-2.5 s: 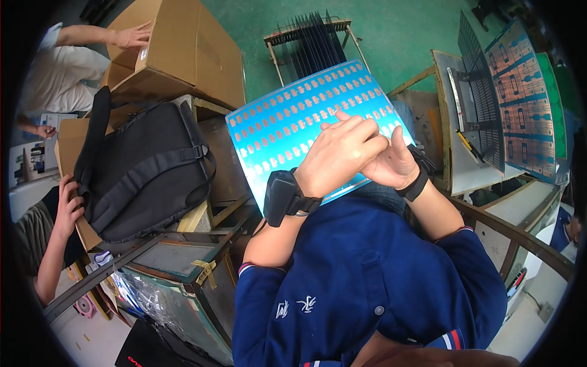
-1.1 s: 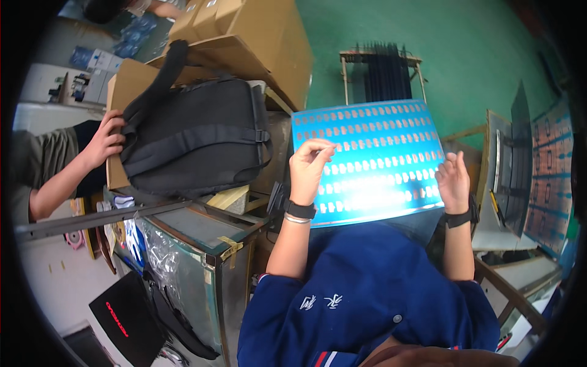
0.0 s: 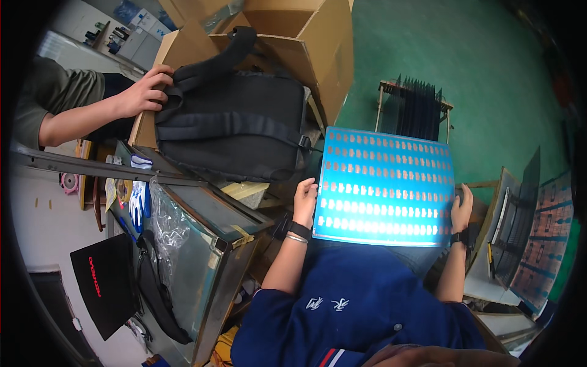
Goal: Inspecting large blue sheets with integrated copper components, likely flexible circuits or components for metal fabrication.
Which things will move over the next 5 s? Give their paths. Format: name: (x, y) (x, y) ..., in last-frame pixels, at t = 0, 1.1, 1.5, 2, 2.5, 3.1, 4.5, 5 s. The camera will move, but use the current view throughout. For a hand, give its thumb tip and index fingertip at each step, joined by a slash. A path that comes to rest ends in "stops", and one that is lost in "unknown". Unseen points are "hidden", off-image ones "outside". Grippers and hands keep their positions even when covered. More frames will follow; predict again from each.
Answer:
blue sheet with copper pads: (385, 188) (420, 176) (430, 215) (443, 186) (454, 173) (437, 173) (434, 177) (436, 172)
left hand: (314, 187)/(314, 180) (315, 176)/(319, 174) (320, 170)/(318, 162) (323, 166)/(325, 146) (320, 166)/(329, 152) (314, 160)/(321, 148) (344, 170)/(350, 165) (358, 166)/(367, 157)
right hand: (459, 197)/(464, 184) (488, 197)/(485, 188) (506, 200)/(504, 196) (506, 204)/(502, 187) (509, 208)/(512, 191) (510, 203)/(499, 186) (511, 201)/(506, 183) (500, 204)/(492, 187)

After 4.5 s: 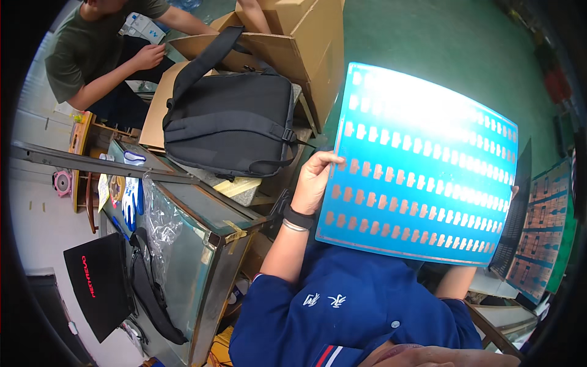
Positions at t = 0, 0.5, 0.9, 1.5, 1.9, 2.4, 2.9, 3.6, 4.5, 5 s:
blue sheet with copper pads: (424, 167) (426, 163) (446, 137) (395, 115) (398, 120) (390, 114) hidden hidden hidden hidden
left hand: (335, 164)/(340, 159) (349, 161)/(357, 153) (384, 169)/(390, 161) (333, 174)/(338, 172) (334, 176)/(339, 175) (333, 175)/(338, 174) (334, 179)/(338, 178) (344, 168)/(348, 169) (378, 207)/(376, 210) (378, 205)/(378, 209)
right hand: (503, 193)/(497, 176) (491, 196)/(483, 179) (455, 203)/(455, 192) (405, 153)/(406, 146) (407, 152)/(409, 146) (401, 136)/(410, 120) (379, 162)/(379, 159) (411, 216)/(414, 202) (476, 272)/(484, 263) (501, 286)/(509, 281)

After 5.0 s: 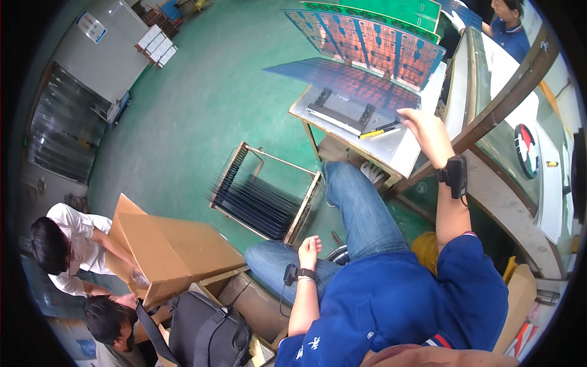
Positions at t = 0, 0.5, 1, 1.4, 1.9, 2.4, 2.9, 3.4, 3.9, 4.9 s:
blue sheet with copper pads: (353, 84) (358, 77) (368, 50) (366, 52) (358, 12) (241, 115) (259, 205) (255, 225) (259, 227) (281, 208)
left hand: (313, 238)/(318, 237) (314, 237)/(320, 236) (316, 237)/(322, 235) (317, 237)/(322, 235) (316, 235)/(321, 233) (276, 243)/(283, 234) (239, 283)/(238, 270) (241, 299)/(238, 287) (242, 299)/(240, 289) (232, 272)/(226, 270)
right hand: (407, 123)/(404, 111) (419, 101)/(410, 86) (425, 56)/(424, 51) (402, 49)/(408, 46) (417, 6)/outside (336, 87)/(319, 83) (317, 168)/(308, 170) (315, 192)/(304, 190) (315, 196)/(305, 196) (306, 156)/(303, 148)

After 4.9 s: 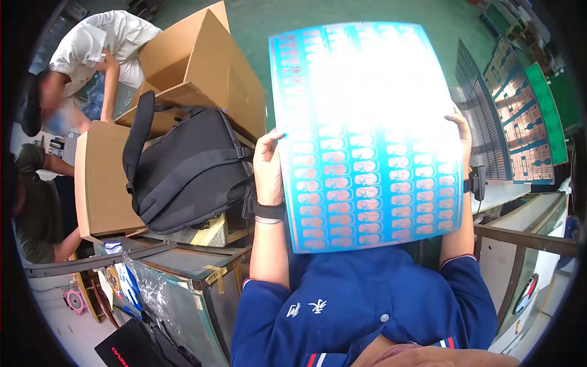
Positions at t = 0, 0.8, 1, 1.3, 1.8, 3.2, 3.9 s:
blue sheet with copper pads: (369, 138) (371, 142) (388, 105) (343, 87) (313, 100) (388, 77) (375, 85)
left hand: (285, 144)/(281, 136) (301, 156)/(300, 146) (291, 166)/(291, 157) (284, 167)/(287, 161) (283, 169)/(286, 163) stops
right hand: (438, 127)/(443, 120) (449, 158)/(439, 154) (441, 141)/(433, 133) (387, 119)/(384, 118) (337, 124)/(339, 114) (414, 110)/(415, 99) (392, 108)/(394, 101)

